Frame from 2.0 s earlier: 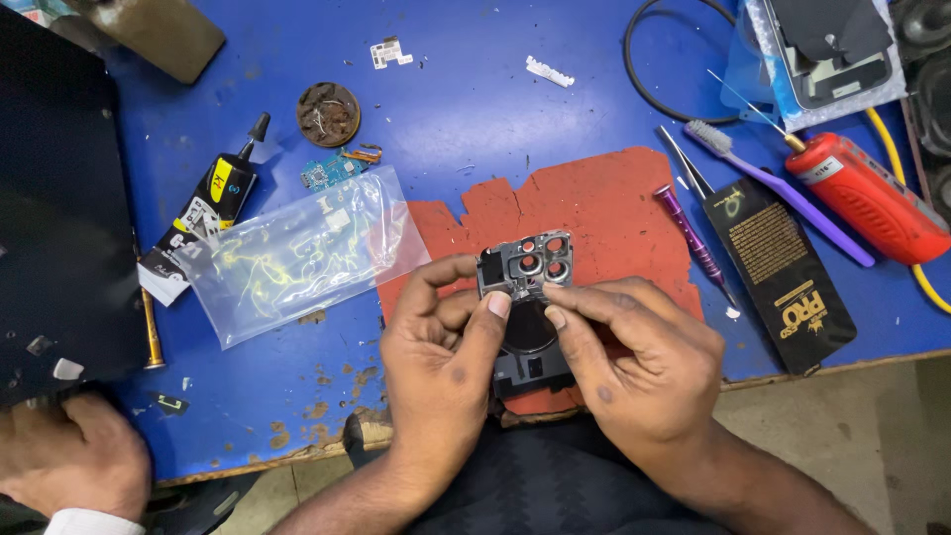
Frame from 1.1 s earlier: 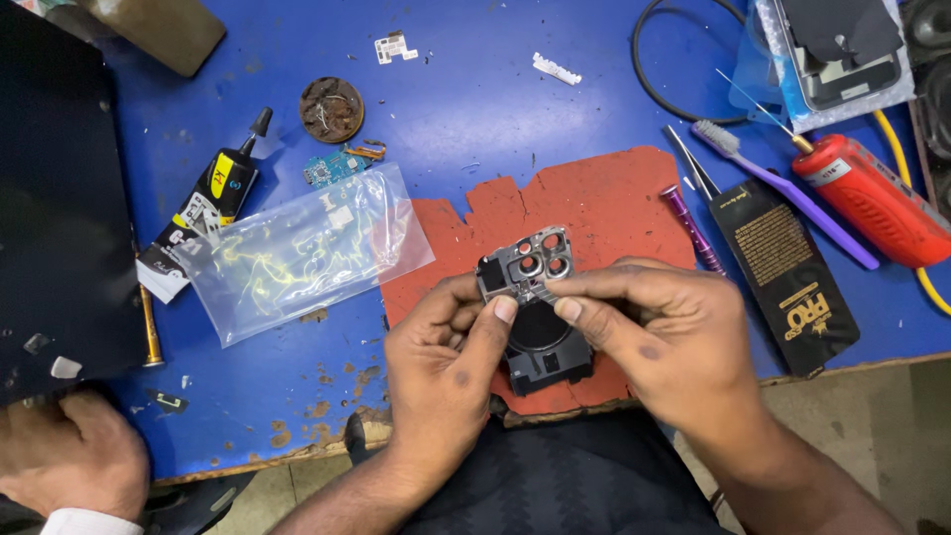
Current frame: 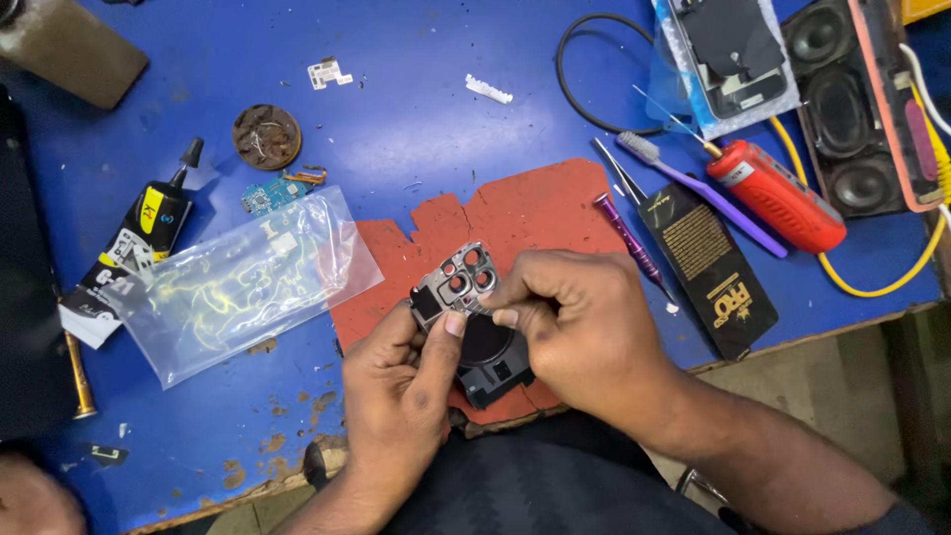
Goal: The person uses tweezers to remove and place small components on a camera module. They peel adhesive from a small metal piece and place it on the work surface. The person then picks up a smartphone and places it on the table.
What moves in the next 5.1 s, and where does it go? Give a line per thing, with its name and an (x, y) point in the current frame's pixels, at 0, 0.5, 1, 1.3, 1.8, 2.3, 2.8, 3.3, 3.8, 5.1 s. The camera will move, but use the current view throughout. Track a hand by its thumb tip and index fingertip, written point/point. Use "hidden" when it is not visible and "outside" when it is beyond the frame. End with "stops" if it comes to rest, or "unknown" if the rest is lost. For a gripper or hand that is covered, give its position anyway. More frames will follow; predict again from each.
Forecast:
phone midframe plate with camera cutouts: (474, 324) (470, 329) (459, 334) (461, 337) (462, 343) (465, 348) (465, 345) (463, 336) (462, 348) (469, 363)
narrow metal blade: (478, 308) (473, 307) (458, 319) (458, 322) (460, 321) (459, 319) (462, 320) (461, 318) (456, 322) (460, 312)
left hand: (455, 320)/(464, 330) (447, 324)/(457, 329) (433, 326)/(454, 316) (436, 324)/(460, 322) (438, 322)/(459, 318) (440, 322)/(463, 315) (436, 320)/(460, 319) (437, 325)/(457, 318) (434, 325)/(457, 316) (421, 313)/(456, 332)
right hand: (511, 305)/(501, 303) (493, 306)/(494, 305) (495, 344)/(462, 312) (483, 344)/(463, 311) (484, 336)/(472, 312) (485, 331)/(476, 307) (487, 334)/(475, 311) (491, 332)/(473, 308) (479, 330)/(470, 304) (490, 314)/(473, 295)

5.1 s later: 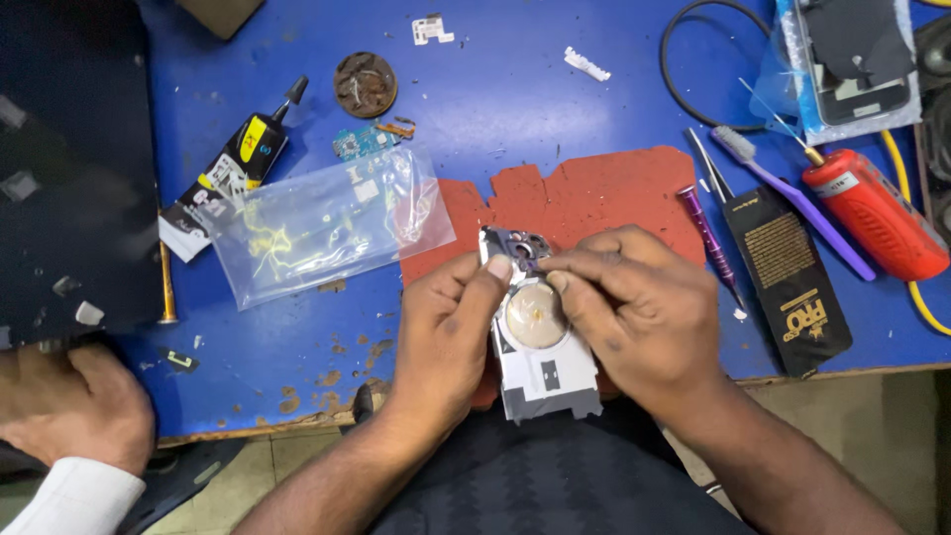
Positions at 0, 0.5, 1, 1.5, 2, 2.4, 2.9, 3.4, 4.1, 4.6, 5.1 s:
phone midframe plate with camera cutouts: (536, 321) (539, 317) (526, 303) (533, 302) (530, 299) (530, 307) (515, 316) (539, 304) (538, 305) (541, 299) (541, 293)
narrow metal blade: (535, 272) (533, 267) (539, 287) (545, 286) (547, 284) (578, 283) (708, 304) (712, 312) stops
steel tweezers: (712, 166) (712, 166) (712, 166) (712, 166) (712, 166) (712, 166) (712, 166) (727, 181) (756, 285) (675, 365) (666, 344)
left hand: (497, 266)/(525, 292) (499, 260)/(516, 303) (514, 292)/(534, 281) (517, 296)/(533, 286) (515, 289)/(526, 276) (514, 292)/(522, 274) (506, 306)/(509, 279) (522, 301)/(552, 252) (550, 358)/(535, 271) (546, 346)/(534, 268) (544, 344)/(531, 267)
right hand: (566, 277)/(554, 256) (557, 268)/(546, 259) (562, 301)/(556, 269) (569, 298)/(569, 272) (568, 301)/(575, 276) (597, 295)/(602, 272) (733, 302)/(726, 288) (738, 204)/(755, 191) (708, 310)/(724, 286) (600, 337)/(639, 317) (588, 314)/(602, 299)

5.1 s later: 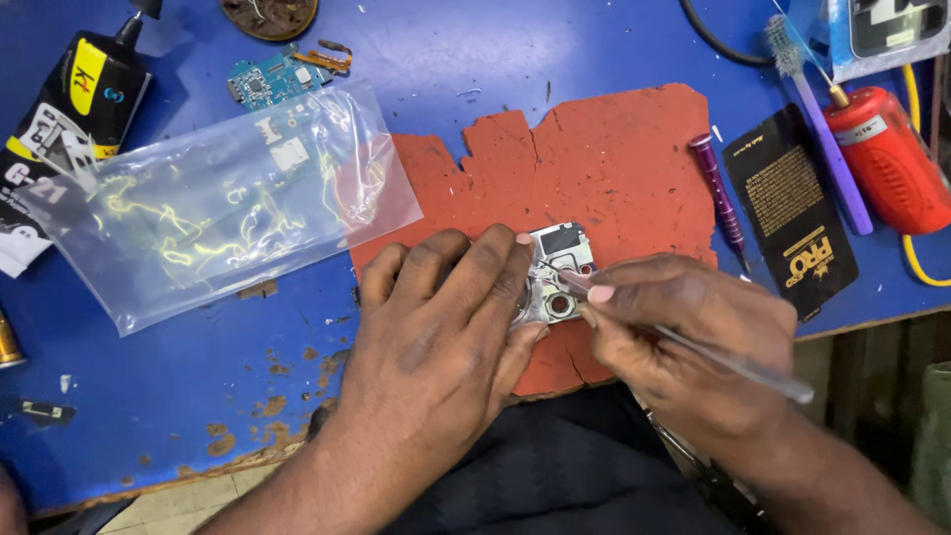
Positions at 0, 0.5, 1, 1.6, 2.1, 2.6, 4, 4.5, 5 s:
phone midframe plate with camera cutouts: (532, 279) (533, 278) (534, 279) (545, 276) (541, 278) (547, 274) stops
steel tweezers: (676, 334) (582, 379) (644, 382) (582, 374) (668, 361) (595, 378) (658, 376) (645, 380) (599, 380)
left hand: (535, 340)/(519, 248) (528, 333)/(520, 248) (528, 335)/(522, 249) (535, 332)/(531, 247) (534, 331)/(531, 246) (533, 328)/(532, 245) (536, 333)/(538, 246) stops
right hand: (584, 300)/(608, 287) (554, 341)/(580, 352) (578, 340)/(594, 319) (558, 353)/(563, 339) (587, 319)/(601, 291) (559, 334)/(569, 323) (602, 357)/(617, 312) (592, 354)/(603, 315) (574, 338)/(573, 323)

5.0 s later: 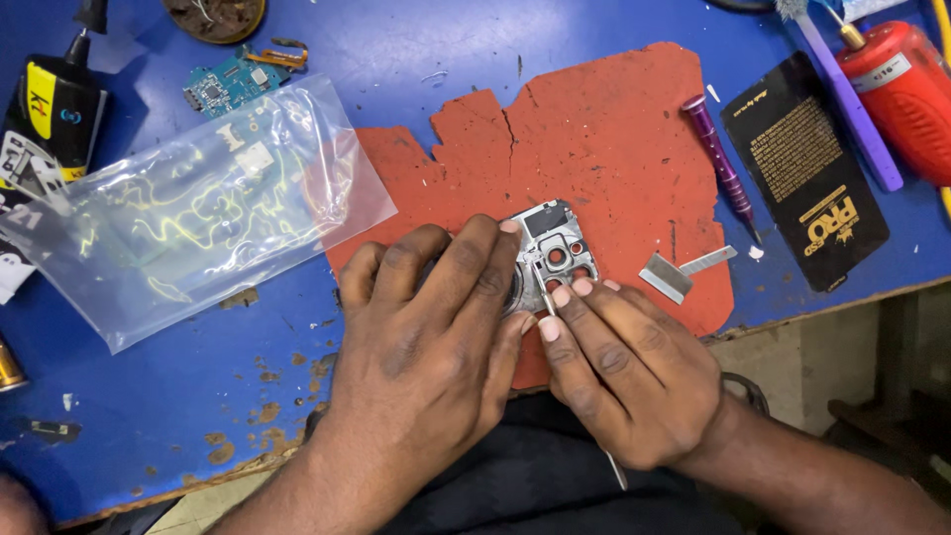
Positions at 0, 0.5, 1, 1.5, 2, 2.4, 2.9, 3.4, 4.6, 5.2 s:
phone midframe plate with camera cutouts: (525, 266) (522, 269) (523, 267) (527, 263) (524, 273) (526, 269) (523, 269) (522, 264) (453, 297) (455, 299)
steel tweezers: (576, 372) (613, 381) (567, 366) (563, 365) (600, 374) (568, 371) (587, 371) (562, 360) (699, 316) (638, 362)
left hand: (517, 323)/(512, 232) (518, 321)/(510, 233) (506, 322)/(509, 229) (505, 322)/(513, 231) (512, 320)/(512, 237) (501, 331)/(510, 236) (509, 323)/(508, 239) (504, 327)/(507, 236) (337, 314)/(356, 282) (478, 368)/(457, 274)
right hand: (556, 328)/(552, 312) (561, 333)/(570, 322) (526, 343)/(530, 320) (529, 333)/(526, 308) (569, 340)/(548, 300) (537, 335)/(525, 310) (565, 331)/(547, 303) (539, 325)/(528, 297) (636, 317)/(647, 293) (589, 328)/(587, 323)

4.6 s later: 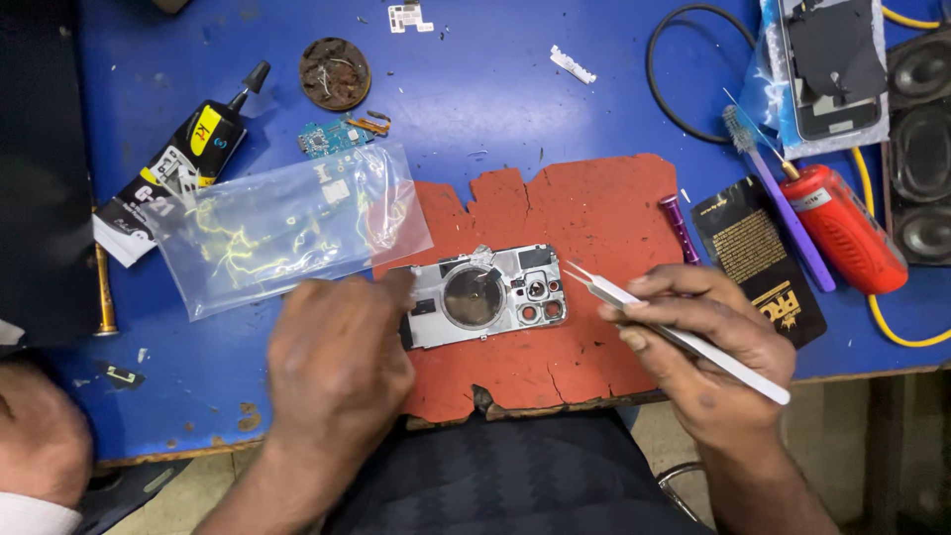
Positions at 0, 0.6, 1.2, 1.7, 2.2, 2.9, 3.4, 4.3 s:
phone midframe plate with camera cutouts: (478, 296) (481, 296) (453, 267) (425, 250) stops
steel tweezers: (679, 333) (626, 366) (710, 269) (647, 311) (656, 393) (651, 379) (649, 363) (676, 331)
tiny metal piece: hidden (533, 295) (601, 288) (533, 313) (564, 349) (565, 366) (562, 364) (461, 355)
left hand: (386, 299)/(406, 273) (492, 355)/(485, 271) (440, 323)/(464, 240) (541, 329)/(531, 314) (542, 368)/(550, 342) (555, 383)/(550, 359) (554, 378)/(547, 359) (456, 381)/(446, 366)
right hand: (628, 333)/(636, 310) (587, 337)/(585, 329) (699, 273)/(704, 264) (629, 316)/(639, 299) (579, 358)/(588, 333) (580, 365)/(578, 360) (582, 357)/(573, 357) (611, 333)/(599, 316)

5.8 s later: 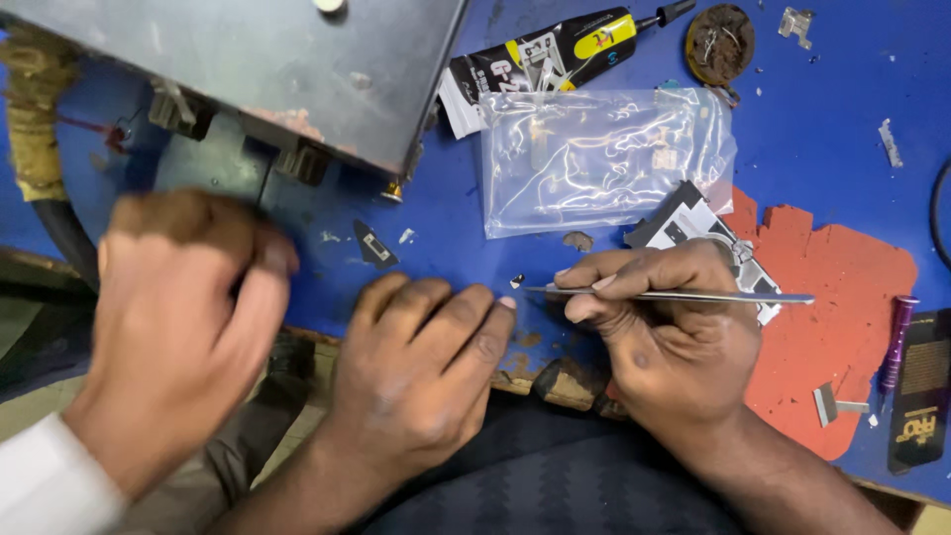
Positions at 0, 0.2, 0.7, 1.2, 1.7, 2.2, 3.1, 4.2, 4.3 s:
steel tweezers: (669, 294) (660, 291) (669, 307) (660, 352) (712, 254) (787, 298) (787, 294) (633, 262) (636, 250)
tiny metal piece: (516, 281) (519, 275) (522, 267) (520, 270) (519, 263) (519, 263) (519, 263) (481, 261) (479, 262)
left hand: (490, 349)/(504, 301) (498, 345)/(509, 288) (500, 336)/(513, 284) (506, 333)/(515, 283) (485, 306)/(489, 273) (521, 284)/(528, 252) (467, 253)/(471, 226) (425, 388)/(420, 369) (456, 342)/(462, 302)
right hand: (591, 288)/(619, 280) (581, 280)/(611, 277) (585, 292)/(611, 279) (578, 326)/(569, 323) (616, 262)/(652, 251) (692, 302)/(721, 292) (687, 294)/(718, 285) (547, 256)/(573, 254) (546, 252)/(580, 251)

